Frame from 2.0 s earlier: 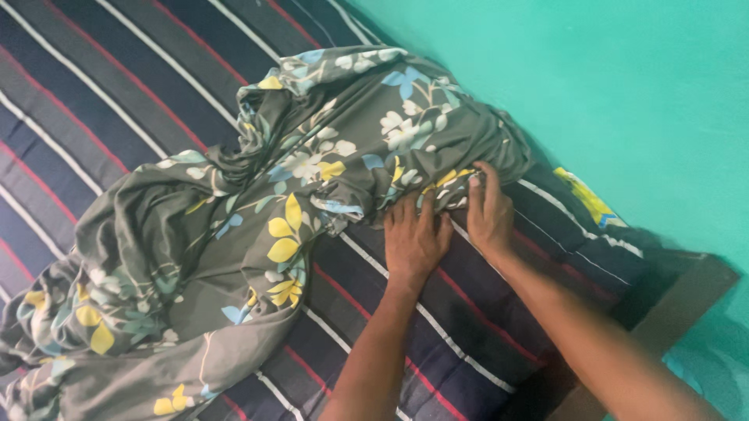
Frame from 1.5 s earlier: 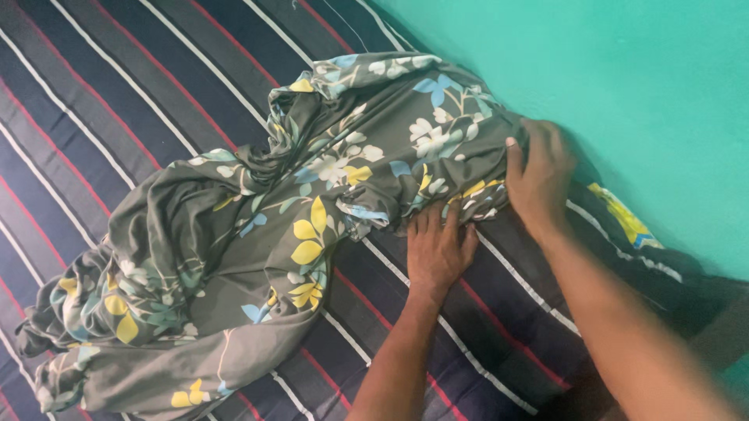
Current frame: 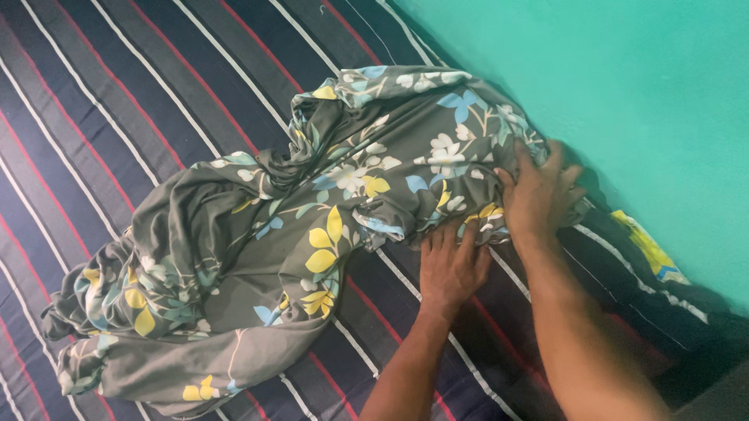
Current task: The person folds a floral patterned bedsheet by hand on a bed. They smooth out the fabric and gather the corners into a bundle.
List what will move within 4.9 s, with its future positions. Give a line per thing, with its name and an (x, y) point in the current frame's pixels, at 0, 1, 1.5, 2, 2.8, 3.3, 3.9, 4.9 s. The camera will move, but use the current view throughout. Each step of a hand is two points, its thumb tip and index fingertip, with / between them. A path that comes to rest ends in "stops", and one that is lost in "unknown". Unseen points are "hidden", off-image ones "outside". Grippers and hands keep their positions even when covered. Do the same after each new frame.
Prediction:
grey floral bedsheet: (307, 230) (301, 229) (302, 229) (302, 228) (307, 233) (303, 232) (299, 229) (284, 230)
left hand: (485, 247)/(474, 219) (482, 245)/(467, 206) (483, 247)/(463, 206) (483, 248)/(462, 209) (485, 250)/(465, 213) (486, 248)/(465, 211) (484, 246)/(463, 210) (468, 244)/(460, 226)
right hand: (499, 173)/(516, 142) (539, 141)/(534, 129) (468, 169)/(512, 131) (499, 168)/(509, 138) (492, 167)/(506, 149) (484, 144)/(513, 102) (500, 127)/(504, 118) (433, 162)/(454, 149)

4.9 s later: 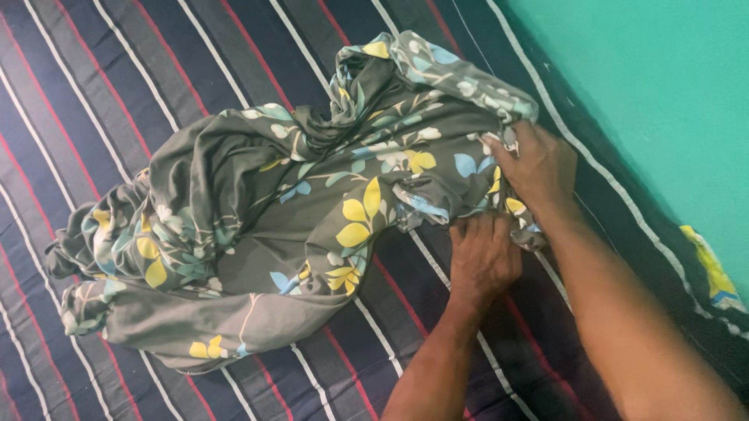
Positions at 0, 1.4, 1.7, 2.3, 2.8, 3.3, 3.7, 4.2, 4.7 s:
grey floral bedsheet: (314, 199) (245, 248) (202, 268) (215, 255) (210, 253) (215, 245) (218, 241) (205, 253) (202, 254)
left hand: (513, 240)/(508, 220) (378, 257)/(378, 246) (275, 266)/(268, 242) (245, 315)/(211, 279) (297, 305)/(250, 283) (297, 304)/(251, 285) (297, 302)/(250, 283) (294, 301)/(250, 283) (293, 307)/(249, 288)
right hand: (487, 145)/(513, 135) (407, 226)/(402, 221) (303, 259)/(311, 220) (288, 324)/(270, 278) (294, 340)/(297, 284) (351, 173)/(394, 119) (326, 164)/(362, 104) (307, 232)/(311, 191) (311, 236)/(317, 209)

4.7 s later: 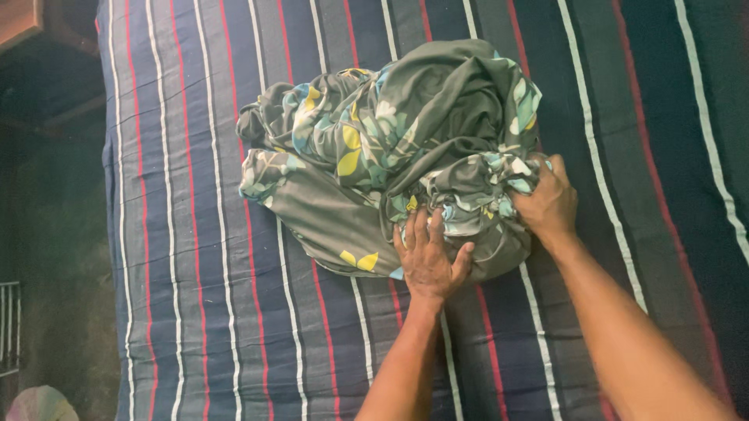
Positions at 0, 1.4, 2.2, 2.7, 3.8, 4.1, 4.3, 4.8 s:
grey floral bedsheet: (398, 161) (366, 153) (329, 133) (332, 134) (324, 134) (321, 135) (322, 136) (323, 147)
left hand: (473, 243)/(436, 208) (353, 196)/(367, 186) (325, 176)/(301, 149) (330, 195)/(309, 173) (325, 198)/(300, 170) (324, 197)/(303, 172) (323, 197)/(299, 173) (323, 197)/(294, 174)
right hand: (507, 184)/(525, 160) (438, 192)/(464, 156) (332, 191)/(327, 137) (326, 198)/(302, 163) (328, 197)/(305, 172) (325, 200)/(294, 174) (314, 174)/(306, 129) (364, 152)/(394, 115)

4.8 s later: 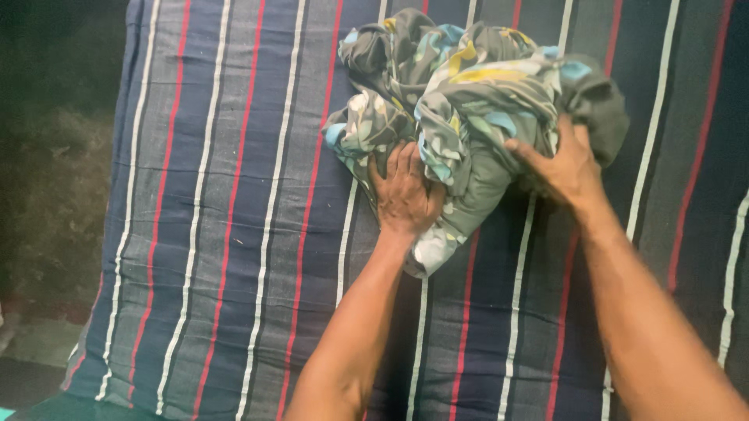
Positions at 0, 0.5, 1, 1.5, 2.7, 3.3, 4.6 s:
grey floral bedsheet: (462, 123) (444, 132) (444, 132) (444, 133) (473, 159) (465, 142) (461, 157)
left hand: (442, 181)/(420, 142) (413, 146)/(408, 161) (429, 142)/(377, 111) (423, 105)/(397, 75) (478, 254)/(442, 181) (460, 257)/(443, 218) (403, 168)/(407, 163)
right hand: (512, 148)/(550, 114) (506, 152)/(500, 148) (505, 155)/(500, 163) (505, 151)/(512, 176) (481, 265)/(537, 217) (537, 206)/(520, 188) (509, 174)/(499, 166)

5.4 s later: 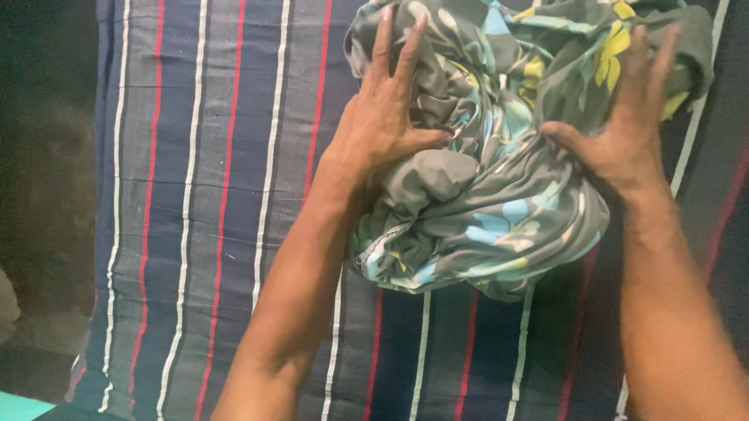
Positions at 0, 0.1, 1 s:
grey floral bedsheet: (497, 140) (501, 139) (446, 259)
left hand: (446, 139)/(417, 15) (441, 132)/(410, 14) (292, 175)/(305, 170)
right hand: (551, 137)/(649, 37) (535, 135)/(624, 19) (616, 189)/(591, 178)

